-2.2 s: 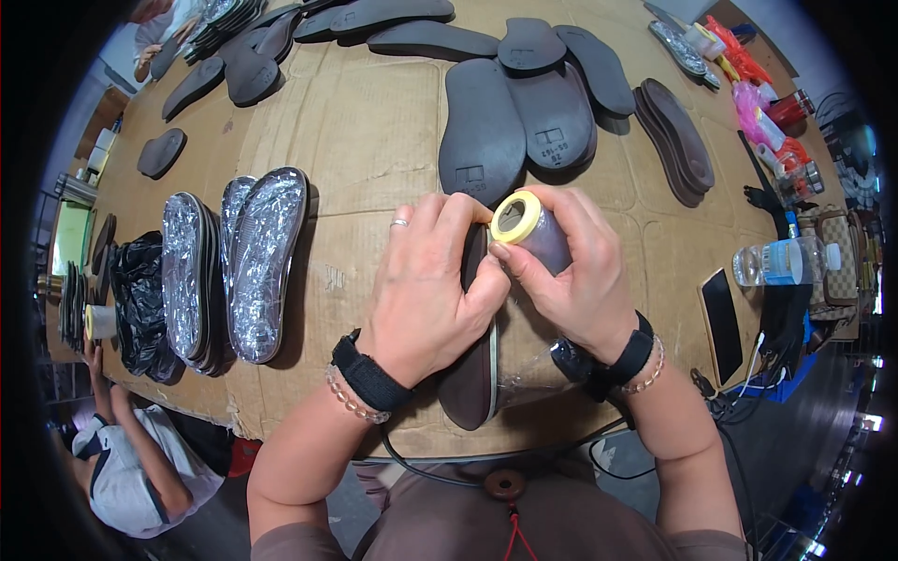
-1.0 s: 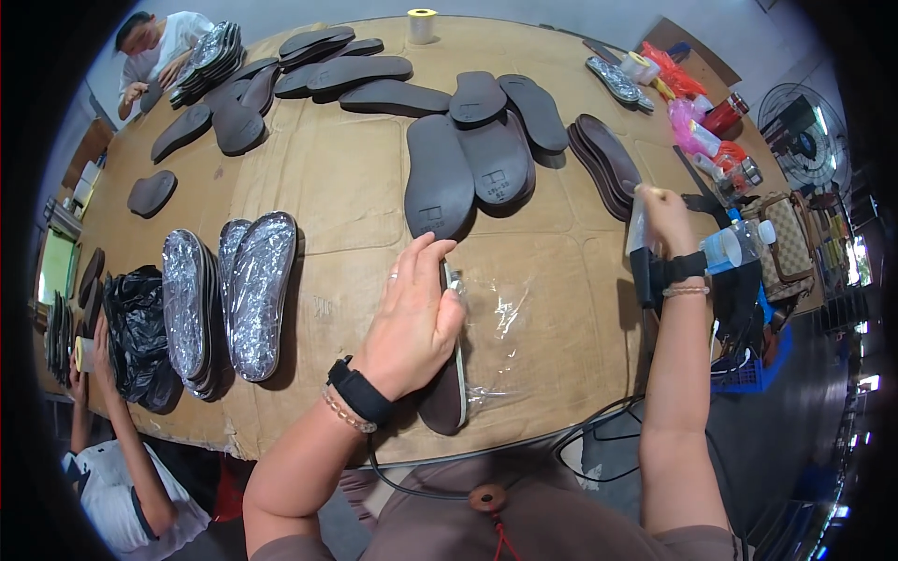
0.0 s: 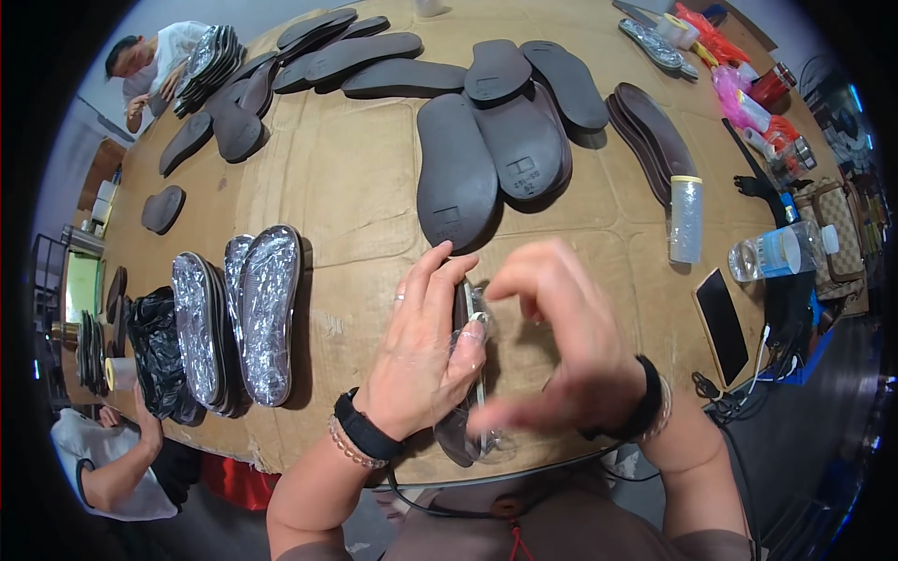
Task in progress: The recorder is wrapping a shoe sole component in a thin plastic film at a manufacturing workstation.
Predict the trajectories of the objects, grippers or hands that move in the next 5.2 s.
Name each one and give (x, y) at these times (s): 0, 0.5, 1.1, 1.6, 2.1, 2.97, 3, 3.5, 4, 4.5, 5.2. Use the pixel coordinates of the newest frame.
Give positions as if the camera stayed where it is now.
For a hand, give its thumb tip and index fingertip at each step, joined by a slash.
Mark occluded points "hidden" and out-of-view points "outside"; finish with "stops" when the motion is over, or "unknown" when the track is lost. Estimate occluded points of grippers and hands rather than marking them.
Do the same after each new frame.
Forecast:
clear plastic film sheet: (488, 376) (496, 374) (512, 366) (512, 373) (513, 374) (505, 378) (505, 378) (506, 378) (503, 379) (504, 377) (501, 359)
left hand: (473, 328)/(466, 260) (475, 325)/(467, 255) (472, 324)/(465, 255) (481, 338)/(474, 264) (481, 342)/(475, 267) (480, 342)/(472, 264) (480, 342)/(472, 264) (482, 345)/(473, 263) (480, 343)/(473, 262) (480, 342)/(472, 264) (469, 340)/(469, 266)
right hand: (458, 390)/(486, 293) (499, 341)/(509, 326) (519, 284)/(495, 292) (495, 299)/(497, 330) (499, 299)/(501, 333) (496, 313)/(507, 302) (496, 313)/(507, 302) (500, 311)/(508, 301) (501, 314)/(507, 302) (496, 311)/(502, 300) (474, 271)/(491, 273)

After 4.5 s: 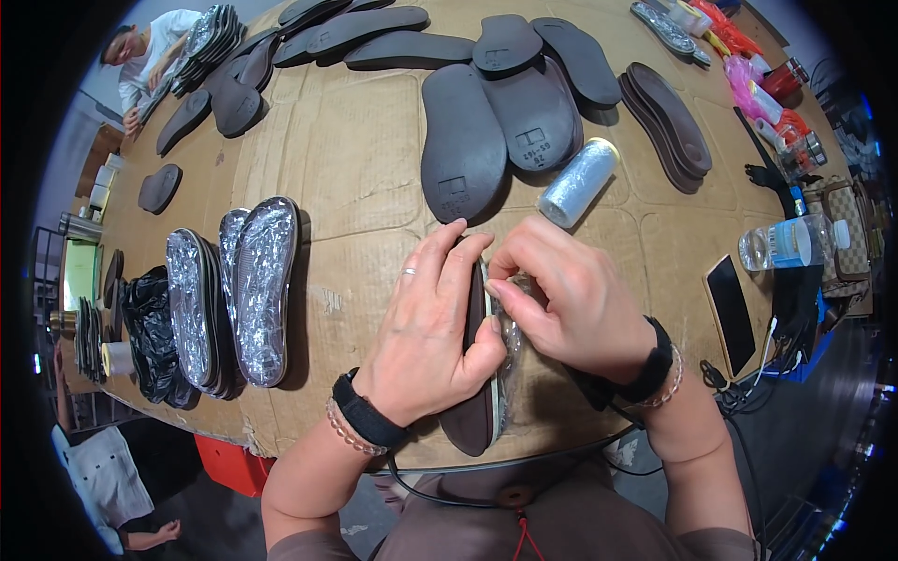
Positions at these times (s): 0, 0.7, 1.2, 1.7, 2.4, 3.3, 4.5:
brown shoe sole with white edge: (477, 358) (476, 354) (468, 350) (477, 379) (480, 392) stops
clear plastic film sheet: (509, 358) (506, 338) (505, 339) (463, 349) (477, 382) (435, 376) (440, 377)
left hand: (484, 320)/(478, 237) (473, 317)/(475, 239) (448, 255)/(436, 246) (396, 353)/(389, 340) (397, 379)/(412, 355) (393, 377)/(402, 353) (404, 376)/(411, 352)
right hand: (503, 287)/(509, 276) (480, 245)/(498, 248) (474, 285)/(507, 264) (487, 326)/(496, 322) (513, 441)/(478, 417) (464, 433)/(422, 409) (485, 428)/(434, 409)

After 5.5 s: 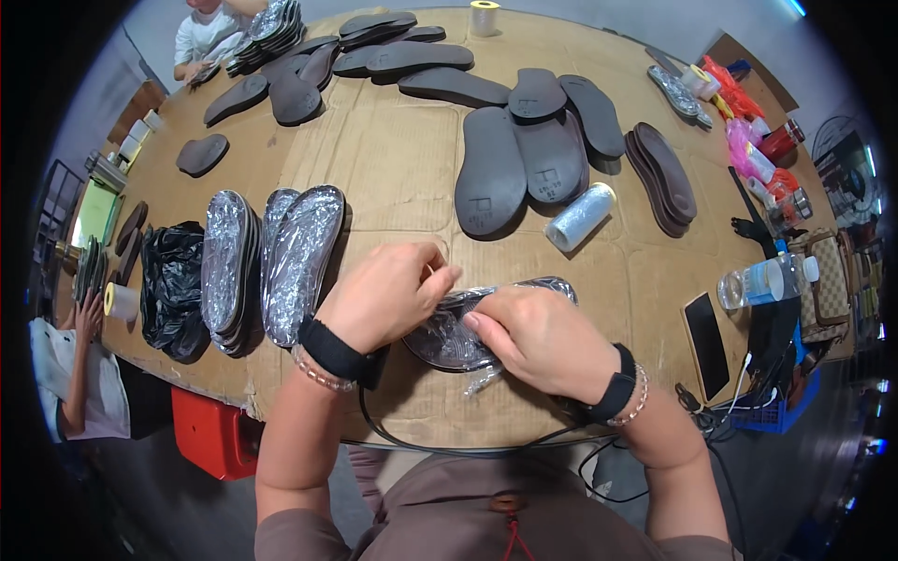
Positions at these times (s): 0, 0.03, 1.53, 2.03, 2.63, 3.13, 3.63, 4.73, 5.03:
brown shoe sole with white edge: (491, 323) (490, 322) (505, 302) (501, 299) (492, 305) (503, 300) (502, 288) (502, 294) (489, 290)
clear plastic film sheet: (463, 320) (462, 320) (477, 312) (501, 290) (479, 319) (488, 304) (476, 295) (484, 309) (482, 297)
left hand: (446, 271)/(437, 263) (443, 271)/(435, 268) (449, 344)/(464, 276) (440, 351)/(463, 273) (456, 339)/(496, 254) (462, 300)/(462, 284) (443, 294)/(452, 276) (463, 285)/(452, 280) (463, 280)/(445, 272)
right hand: (468, 323)/(490, 329) (469, 323)/(490, 331) (458, 316)/(463, 309) (450, 359)/(448, 338) (485, 330)/(458, 300) (483, 341)/(498, 314) (491, 339)/(492, 325) (491, 333)/(485, 304) (482, 335)/(499, 301)

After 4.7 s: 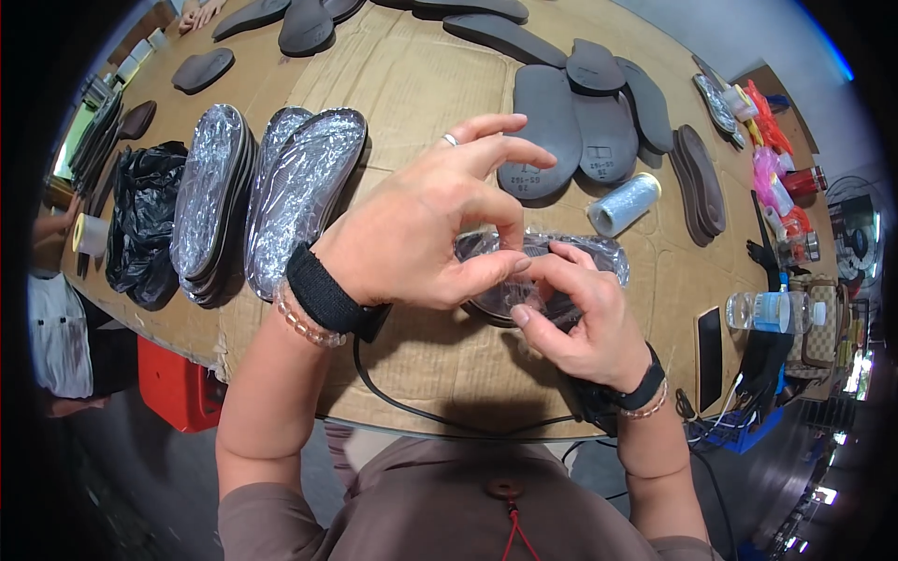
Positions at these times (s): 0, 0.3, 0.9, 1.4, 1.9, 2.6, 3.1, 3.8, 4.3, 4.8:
clear plastic film sheet: (522, 288) (523, 275) (540, 267) (530, 280) (542, 278) (556, 279) (547, 276) (556, 286) stops
left hand: (505, 257)/(492, 248) (506, 251)/(486, 238) (521, 264)/(501, 251) (510, 252)/(491, 239) (505, 248)/(499, 234) (476, 236)/(472, 223) (474, 235)/(468, 221) (544, 296)/(607, 215) (525, 273)/(514, 264) (539, 260)/(525, 247)
right hand: (521, 315)/(520, 281) (510, 316)/(542, 283) (501, 301)/(520, 295) (548, 283)/(560, 273) (611, 241)/(619, 246) (540, 317)/(602, 238) (492, 357)/(497, 312) (569, 282)/(572, 262) (572, 273)/(601, 246) (560, 337)/(574, 339)

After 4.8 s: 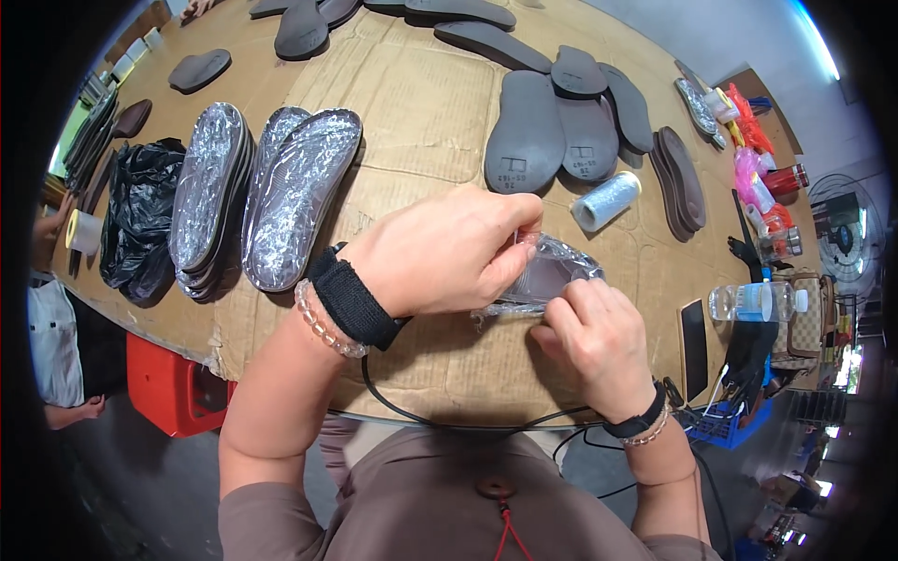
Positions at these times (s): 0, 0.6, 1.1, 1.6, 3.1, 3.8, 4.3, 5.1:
brown shoe sole with white edge: (536, 272) (536, 272) (537, 274) (531, 274) (518, 270) stops
clear plastic film sheet: (539, 276) (538, 276) (533, 282) (525, 283) (547, 261) (526, 265) (521, 260) (518, 254)
left hand: (527, 251)/(513, 240) (523, 248)/(508, 235) (520, 242)/(507, 232) (520, 242)/(507, 232) (534, 234)/(519, 221) (541, 235)/(517, 227) (517, 205)/(504, 188) (473, 269)/(475, 257)
right hand: (548, 328)/(562, 328) (573, 315)/(585, 310) (536, 351)/(553, 329) (532, 332)/(529, 320) (558, 267)/(557, 259) (533, 286)/(530, 271) (532, 272)/(532, 262) (533, 272)/(533, 262)

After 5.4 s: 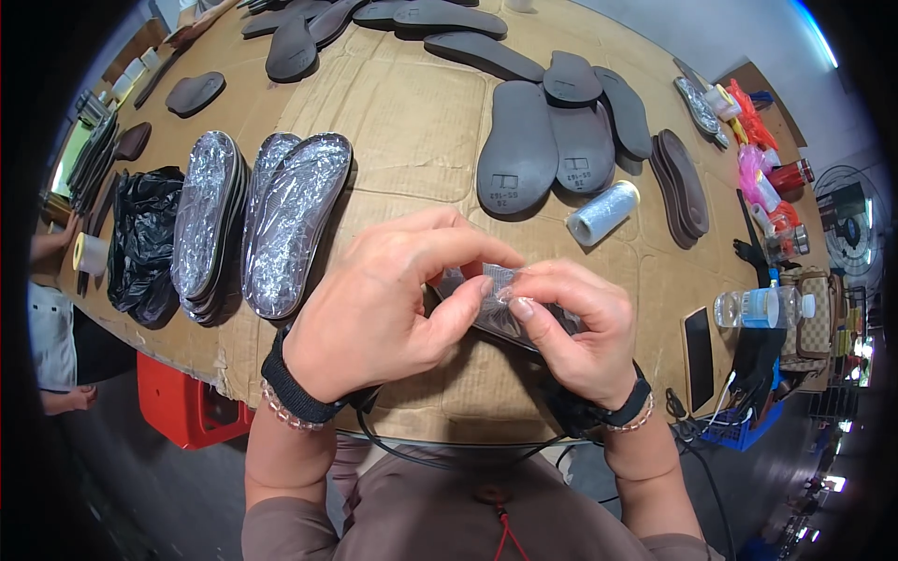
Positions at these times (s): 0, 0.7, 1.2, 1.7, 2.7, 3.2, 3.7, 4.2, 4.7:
clear plastic film sheet: (500, 288) (502, 306) (498, 285) (504, 283) stops
left hand: (472, 291)/(507, 269) (476, 303)/(486, 294) (454, 297)/(461, 286) (470, 314)/(484, 289) (483, 293)/(477, 291) (473, 293)/(485, 287) (459, 297)/(470, 280) (472, 292)/(467, 282) (473, 287)/(469, 278)
right hand: (514, 302)/(513, 294) (510, 308)/(506, 298) (517, 302)/(514, 293) (522, 297)/(517, 287) (518, 298)/(525, 290) (522, 297)/(529, 292) stops

